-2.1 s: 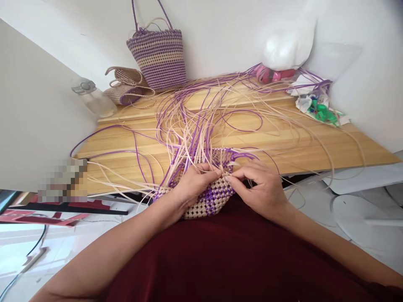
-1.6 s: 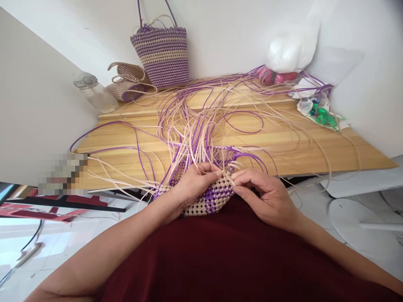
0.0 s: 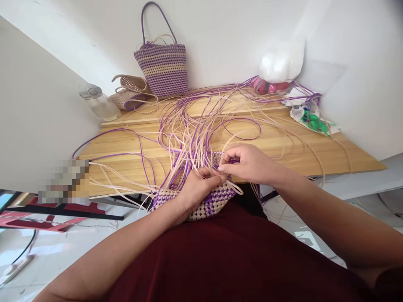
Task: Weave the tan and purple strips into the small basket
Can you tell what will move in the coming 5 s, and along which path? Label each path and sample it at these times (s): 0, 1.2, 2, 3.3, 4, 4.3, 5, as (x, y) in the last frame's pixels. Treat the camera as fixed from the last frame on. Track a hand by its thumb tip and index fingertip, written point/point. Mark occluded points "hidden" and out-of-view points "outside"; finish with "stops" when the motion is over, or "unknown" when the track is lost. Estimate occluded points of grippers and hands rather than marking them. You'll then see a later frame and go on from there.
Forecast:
tan weaving strip: (228, 178) (220, 157) (212, 159) (217, 172) (223, 173) (240, 203) (218, 170)
left hand: (229, 177)/(224, 181) (224, 182)/(218, 181) (218, 176)/(217, 179) (224, 182)/(219, 184) (223, 178)/(216, 181) (224, 176)/(217, 180) (219, 175)/(213, 179)
right hand: (220, 168)/(223, 172) (223, 161)/(229, 166) (225, 162)/(215, 162) (229, 174)/(219, 170) (235, 187)/(228, 180) (262, 215)/(262, 219) (227, 166)/(224, 172)

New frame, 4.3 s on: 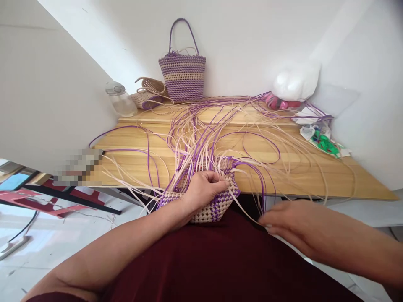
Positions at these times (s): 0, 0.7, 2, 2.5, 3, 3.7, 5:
tan weaving strip: (246, 211) (227, 177) (224, 179) (225, 180) (229, 195) (225, 178) (222, 185)
left hand: (232, 183)/(224, 187) (228, 182)/(221, 185) (227, 179)/(219, 183) (227, 178)/(216, 182) (227, 178)/(217, 184) (229, 183)/(221, 183) (231, 185)/(222, 182)
right hand: (268, 226)/(267, 231) (236, 174)/(233, 179) (230, 178)/(233, 182) (229, 178)/(233, 182) (238, 204)/(232, 192) (234, 174)/(229, 178) (229, 186)/(228, 193)

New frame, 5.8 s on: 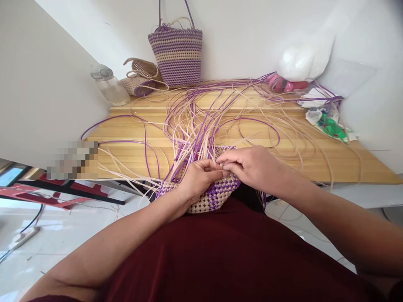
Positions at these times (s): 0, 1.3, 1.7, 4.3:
tan weaving strip: (222, 167) (217, 126) (222, 81) (214, 158)
left hand: (232, 174)/(223, 171) (233, 172)/(223, 175) (233, 172)/(223, 175) (237, 176)/(231, 163)
right hand: (229, 164)/(220, 167) (216, 107)/(212, 106) (207, 67)/(200, 8) (214, 164)/(213, 167)

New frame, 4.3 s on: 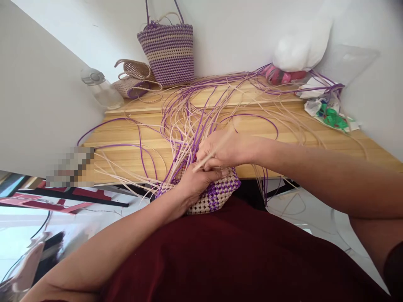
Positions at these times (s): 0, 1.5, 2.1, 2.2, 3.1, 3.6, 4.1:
tan weaving strip: (208, 158) (222, 174) (223, 177) (223, 178) (225, 138) (217, 144) (206, 147)
left hand: (231, 175)/(226, 162) (222, 173)/(218, 177) (226, 173)/(219, 180) (226, 174)/(220, 181) (229, 172)/(224, 176) (221, 183)/(214, 175) (224, 181)/(219, 175)
right hand: (208, 163)/(207, 167) (230, 185)/(234, 187) (229, 194)/(230, 199) (232, 197)/(232, 203) (224, 119)/(225, 123) (256, 127)/(243, 106) unknown

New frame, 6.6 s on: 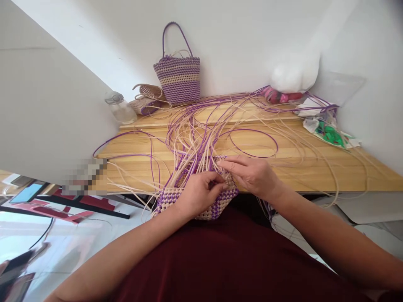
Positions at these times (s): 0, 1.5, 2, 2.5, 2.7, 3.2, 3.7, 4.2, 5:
tan weaving strip: (220, 166) (225, 182) (229, 170) (219, 177) (217, 178) (224, 181) (219, 175) (219, 181) (223, 182)
left hand: (226, 185)/(226, 187) (227, 182)/(221, 187) (224, 180)/(219, 186) (223, 182)/(219, 187) (223, 181)/(218, 187) (226, 187)/(219, 186) (224, 188)/(216, 181) (223, 187)/(216, 186) (223, 184)/(218, 186)
right hand: (232, 170)/(218, 165) (230, 191)/(219, 165) (246, 177)/(235, 167) (225, 183)/(214, 167) (222, 187)/(214, 167) (227, 183)/(234, 191) (222, 169)/(225, 171) (224, 179)/(225, 183) (228, 186)/(234, 192)

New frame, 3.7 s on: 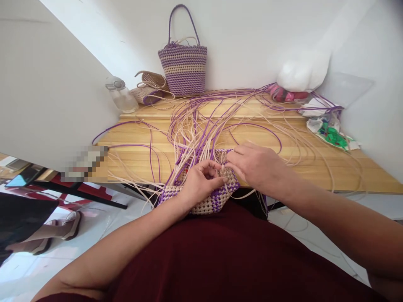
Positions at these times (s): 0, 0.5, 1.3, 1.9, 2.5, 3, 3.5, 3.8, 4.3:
tan weaving strip: (224, 169) (224, 175) (228, 176) (229, 178) (226, 174) (222, 165) (227, 173) (236, 178) (225, 175)
right hand: (229, 163)/(231, 165) (230, 173)/(230, 177) (233, 180)/(238, 186) (234, 197)/(236, 193) (231, 176)/(231, 180) (227, 162)/(227, 164) (235, 175)/(230, 173) (246, 184)/(250, 186) (229, 173)/(227, 171)

